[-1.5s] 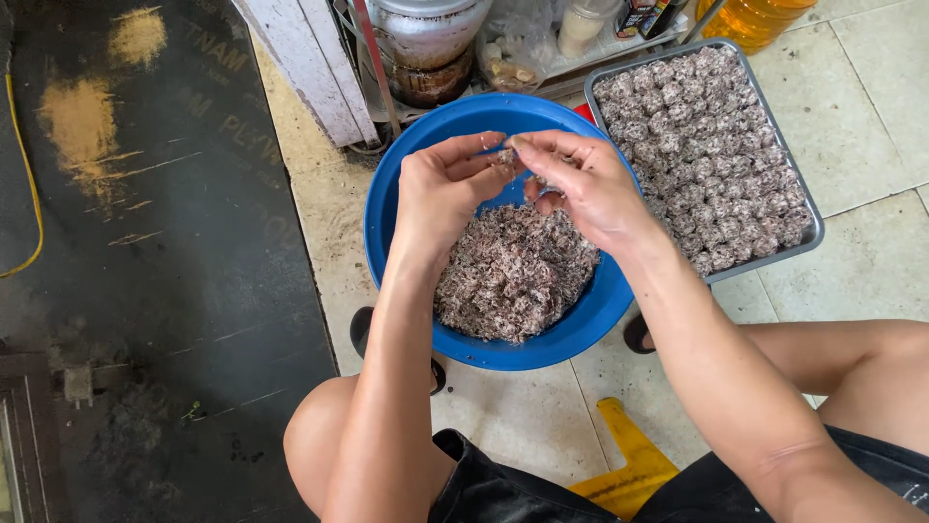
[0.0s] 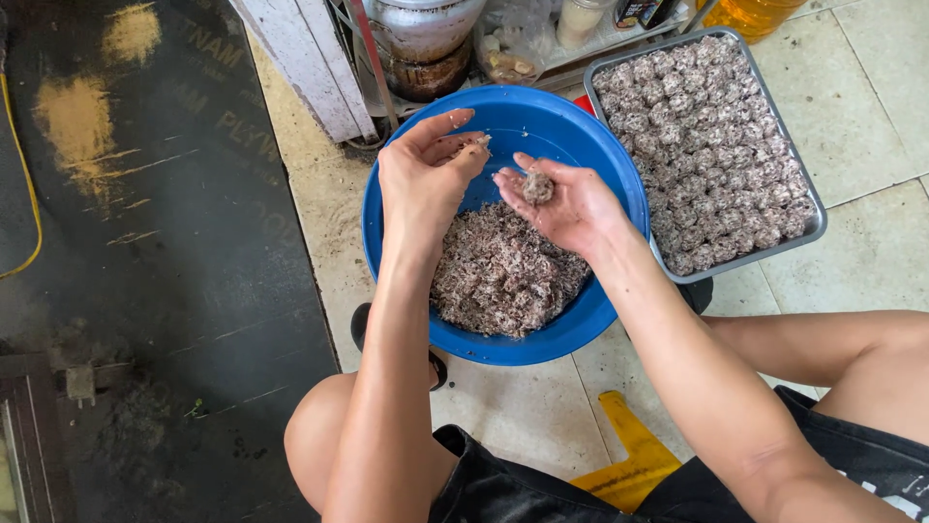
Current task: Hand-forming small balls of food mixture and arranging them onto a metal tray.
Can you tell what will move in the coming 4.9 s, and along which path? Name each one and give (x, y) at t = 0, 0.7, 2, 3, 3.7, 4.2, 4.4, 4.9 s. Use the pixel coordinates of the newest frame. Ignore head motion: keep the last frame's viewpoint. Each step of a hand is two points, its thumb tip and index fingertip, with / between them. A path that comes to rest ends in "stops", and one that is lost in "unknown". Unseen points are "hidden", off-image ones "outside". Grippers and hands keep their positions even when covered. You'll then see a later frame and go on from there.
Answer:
small ball of food mixture: (537, 187) (674, 115) (728, 54) stops
blue plastic basin of food mixture: (504, 225) (504, 225) (504, 225) (504, 225) (504, 225) (504, 225) (504, 225) (486, 195)
left hand: (479, 149)/(467, 116) (508, 144)/(500, 106) (505, 140)/(491, 121) (451, 115)/(440, 96) (557, 356)/(559, 384) (576, 367)/(577, 411) (575, 369)/(549, 402) (508, 291)/(492, 320)
right hand: (551, 150)/(523, 161) (681, 94)/(657, 98) (721, 42)/(725, 40) (490, 298)/(504, 246) (504, 311)/(502, 231) (503, 291)/(503, 236) (495, 285)/(499, 224) (461, 258)/(466, 229)

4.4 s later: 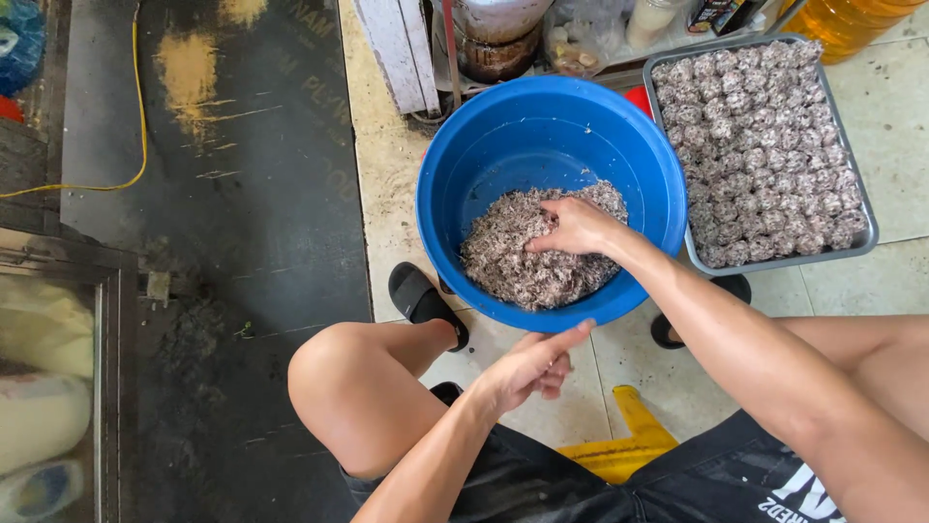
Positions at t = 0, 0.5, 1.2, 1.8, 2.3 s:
blue plastic basin of food mixture: (552, 203) (529, 149) (531, 150) (526, 162) (526, 162)
large handful of food mixture: hidden hidden (518, 213) (533, 145) (495, 145)
left hand: (590, 330)/(561, 358) (539, 253)/(520, 278) (547, 259)/(538, 272) (497, 209)/(522, 237) (445, 115)/(496, 100)
right hand: (529, 252)/(543, 198) (499, 215)/(510, 194) (496, 250)/(511, 182) (516, 151)/(508, 116) (541, 73)/(545, 87)

